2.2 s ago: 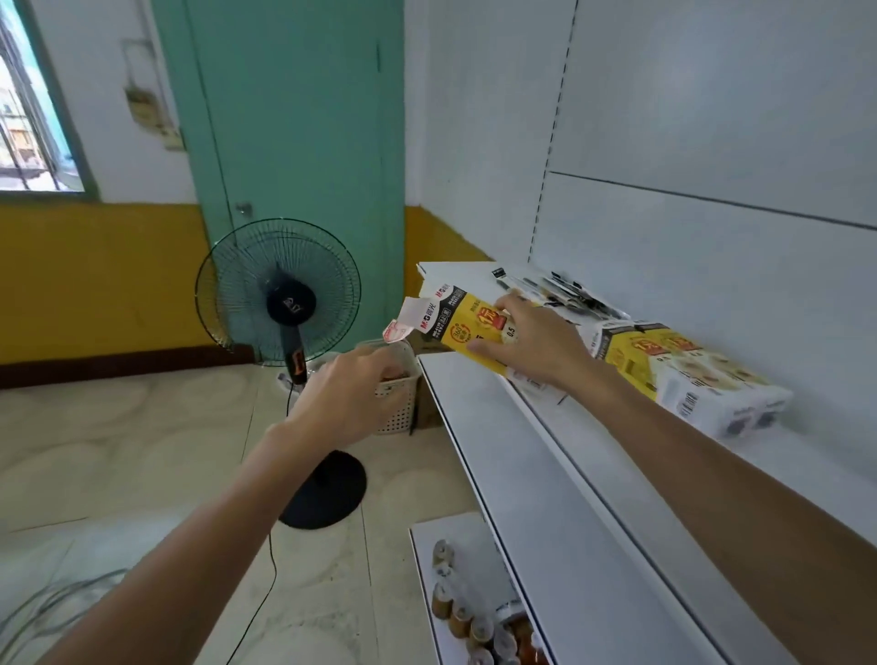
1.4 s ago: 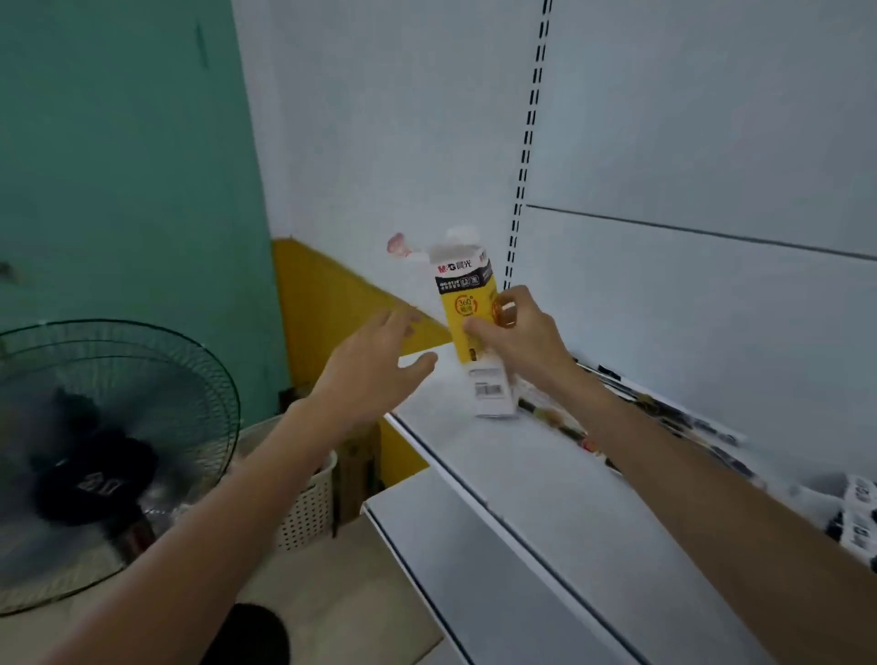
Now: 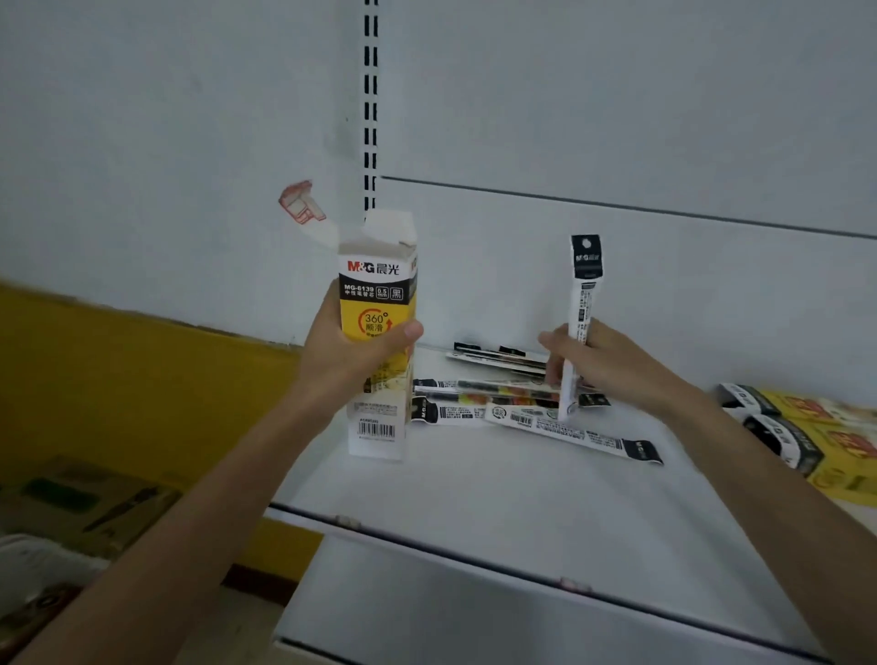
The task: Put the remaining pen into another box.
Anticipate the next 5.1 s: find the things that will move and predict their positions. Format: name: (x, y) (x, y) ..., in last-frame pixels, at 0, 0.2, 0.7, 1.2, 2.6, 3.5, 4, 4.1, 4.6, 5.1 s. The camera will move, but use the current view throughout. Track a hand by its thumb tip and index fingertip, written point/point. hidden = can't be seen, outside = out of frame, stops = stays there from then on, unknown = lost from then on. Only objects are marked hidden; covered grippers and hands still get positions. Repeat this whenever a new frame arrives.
yellow and white pen refill box: (378, 351) (378, 351) (391, 352) (381, 351) (406, 358) (414, 358) (419, 358) (420, 358) (423, 359) (413, 357)
bunch of packaged pen refills: (578, 326) (529, 376) (527, 372) (577, 159) hidden hidden hidden hidden hidden hidden
bunch of packaged pen refills: hidden hidden (486, 406) (486, 406) (508, 407) (562, 373) (539, 290) (559, 214) (536, 101) (441, 233)
left hand: (419, 323)/(389, 279) (344, 241)/(274, 185) (384, 238)/(389, 224) (377, 268)/(389, 221) (389, 263)/(398, 240) (410, 267)/(410, 235) (420, 261)/(420, 232) (430, 255)/(421, 231) (433, 266)/(425, 229) (419, 262)/(417, 231)
right hand: (534, 337)/(542, 372) (546, 420)/(553, 414) (500, 352)/(506, 380) (530, 150)/(515, 185) (476, 417)/(478, 405) (500, 399)/(506, 399) (500, 311)/(501, 284) (501, 244)/(509, 251) (456, 125)/(461, 184) (394, 225)/(401, 229)

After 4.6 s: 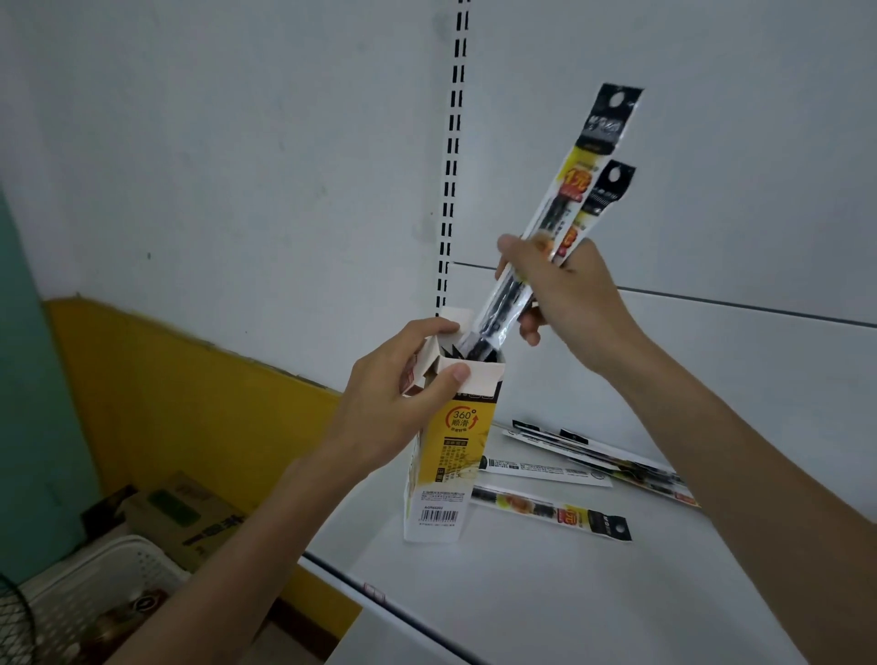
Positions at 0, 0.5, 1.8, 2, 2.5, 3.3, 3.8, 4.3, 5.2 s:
yellow and white pen refill box: (451, 444) (445, 439) (439, 444) (441, 441) (439, 443) (443, 443) (438, 443) (478, 440) (485, 438)
bunch of packaged pen refills: (551, 233) (461, 340) hidden hidden hidden hidden hidden hidden hidden
bunch of packaged pen refills: (548, 510) (548, 510) (560, 467) (526, 464) (543, 466) (572, 236) (462, 341) hidden hidden
bunch of packaged pen refills: hidden hidden hidden hidden hidden (580, 448) (580, 448) (585, 448) (599, 465)
left hand: (466, 360)/(464, 325) (460, 352)/(458, 325) (440, 368)/(440, 334) (440, 363)/(441, 334) (434, 359)/(472, 332) (453, 360)/(463, 365) (446, 357)/(459, 338) (473, 360)/(487, 327) (479, 358)/(503, 335)
right hand: (501, 236)/(506, 283) (442, 317)/(448, 321) (543, 448)/(526, 470) (549, 470)/(484, 415) (531, 482)/(551, 457) (540, 233)/(549, 253) (467, 299)/(468, 298) (591, 467)/(577, 443) (595, 469)/(594, 467)

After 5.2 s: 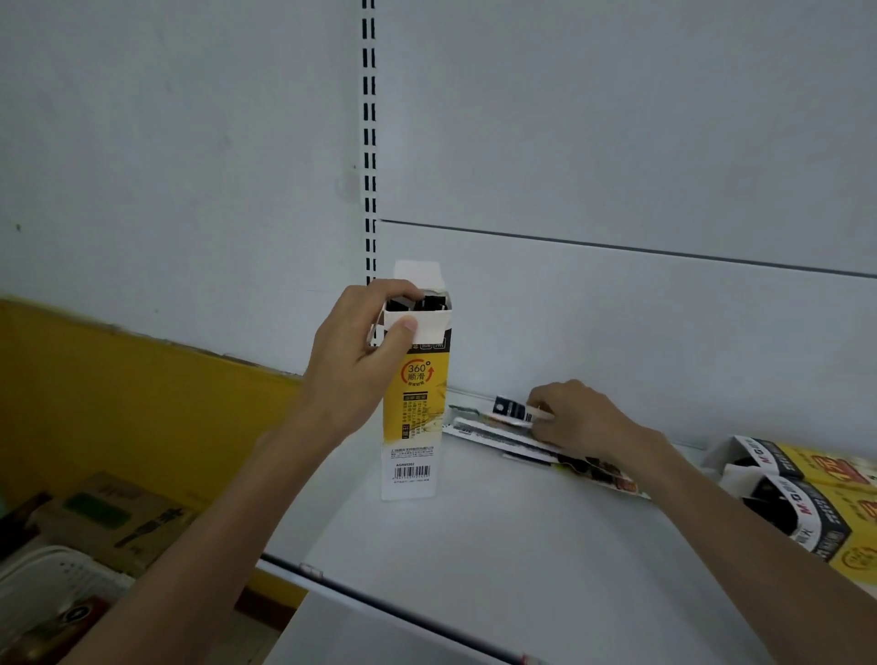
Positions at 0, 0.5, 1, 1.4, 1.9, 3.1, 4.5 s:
yellow and white pen refill box: (415, 400) (411, 403) (414, 401) (419, 401) (419, 402) (480, 407) (462, 405)
bunch of packaged pen refills: (534, 415) (522, 362) (579, 116) (439, 234) (435, 298) hidden hidden
bunch of packaged pen refills: (528, 446) (528, 446) (528, 446) (528, 446) (528, 446) (571, 431) (566, 156)
left hand: (404, 317)/(428, 291) (406, 318)/(437, 288) (415, 316)/(431, 316) (423, 317)/(442, 309) (421, 317)/(441, 307) (481, 321)/(509, 303) (462, 326)/(479, 319)
right hand: (531, 419)/(530, 418) (479, 328)/(482, 352) (549, 94)/(532, 83) (401, 245)/(415, 230) (427, 266)/(422, 287) (612, 426)/(581, 408) (557, 162)/(560, 145)

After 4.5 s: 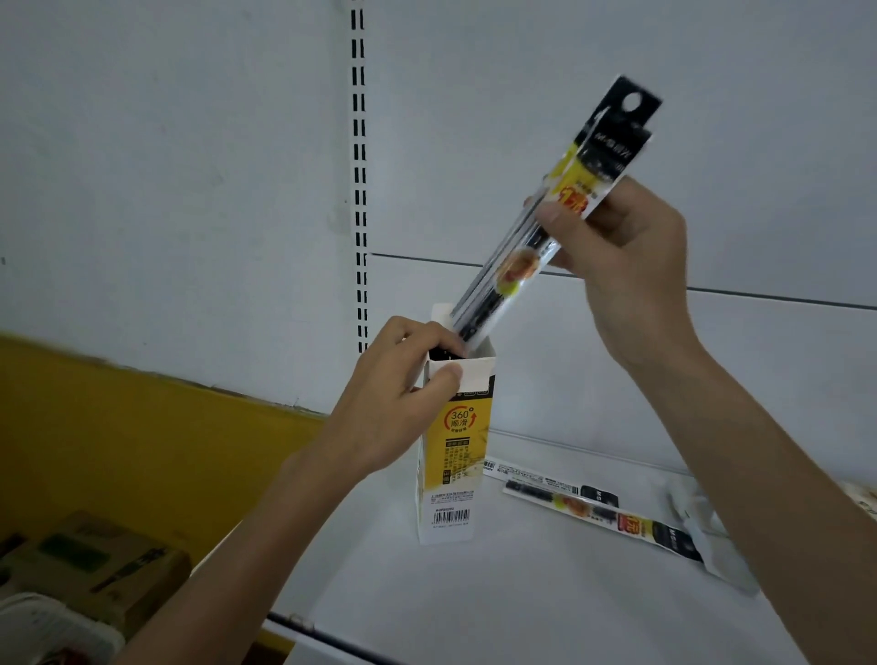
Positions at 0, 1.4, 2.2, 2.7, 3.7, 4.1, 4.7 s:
bunch of packaged pen refills: (548, 222) (468, 312) hidden hidden hidden hidden hidden
bunch of packaged pen refills: (589, 509) (589, 509) (589, 509) (573, 495) (567, 405) (580, 229) (512, 211)
right hand: (541, 208)/(543, 194) (461, 315)/(471, 309) (508, 338)/(495, 335) (541, 489)/(552, 483) (587, 378)/(551, 371) (587, 235)/(640, 135) (510, 214)/(543, 151)

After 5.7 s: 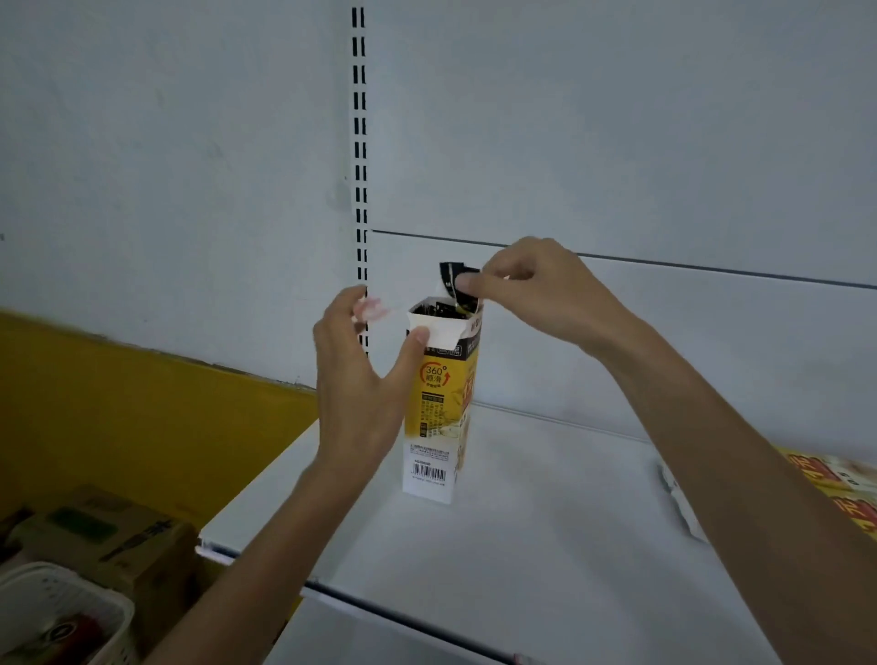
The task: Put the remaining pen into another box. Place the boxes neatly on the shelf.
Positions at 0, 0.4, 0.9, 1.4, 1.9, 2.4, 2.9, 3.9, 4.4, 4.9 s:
yellow and white pen refill box: (441, 400) (442, 403) (442, 421) (452, 410) (450, 398) (456, 390) (504, 384) outside outside outside
yellow and white pen refill box: (852, 513) (852, 513) (852, 513) (852, 513) (852, 513) (852, 513) (852, 513) (852, 513) (870, 513) outside
left hand: (424, 327)/(366, 277) (472, 394)/(401, 313) (460, 392)/(429, 314) (490, 365)/(470, 314) (482, 369)/(453, 308) (491, 367)/(457, 292) (477, 320)/(430, 313) (851, 580)/(766, 504) outside outside
right hand: (455, 275)/(475, 302) (453, 283)/(455, 310) (498, 287)/(488, 268) (506, 333)/(510, 292) (490, 308)/(481, 278) (490, 315)/(470, 300) (503, 466)/(532, 368) outside outside outside

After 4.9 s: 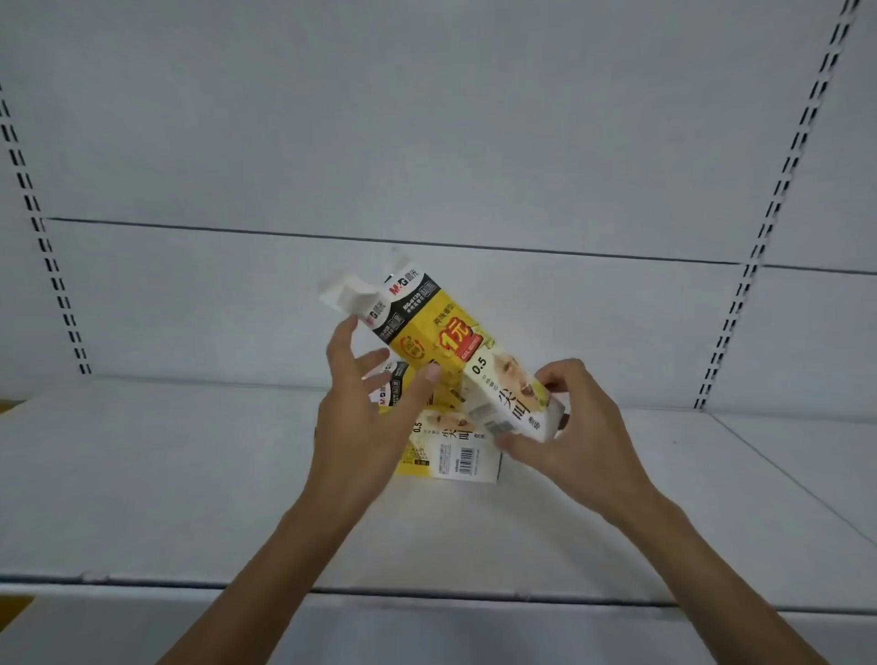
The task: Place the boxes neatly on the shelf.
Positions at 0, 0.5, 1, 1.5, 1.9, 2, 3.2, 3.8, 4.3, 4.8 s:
yellow and white pen refill box: (459, 357) (416, 450) (402, 465) (390, 469) (401, 485) (400, 478) (409, 474) (416, 483) stops
yellow and white pen refill box: (411, 384) (411, 384) (411, 384) (411, 384) (411, 384) (411, 384) (411, 384) (463, 373) (411, 383) (385, 438)
left hand: (440, 367)/(363, 303) (419, 408)/(404, 316) (441, 405)/(397, 314) (440, 425)/(392, 334) (443, 408)/(417, 315) (443, 404)/(397, 320) (375, 483)/(346, 398) (384, 472)/(365, 408) (438, 382)/(342, 293) (409, 432)/(383, 324)
right hand: (491, 435)/(532, 384) (449, 337)/(435, 306) (442, 326)/(461, 314) (428, 319)/(411, 309) (425, 390)/(425, 313) (417, 442)/(459, 335) (477, 479)/(464, 432) (503, 407)/(518, 367) (389, 500)/(433, 403) (410, 336)/(388, 335)

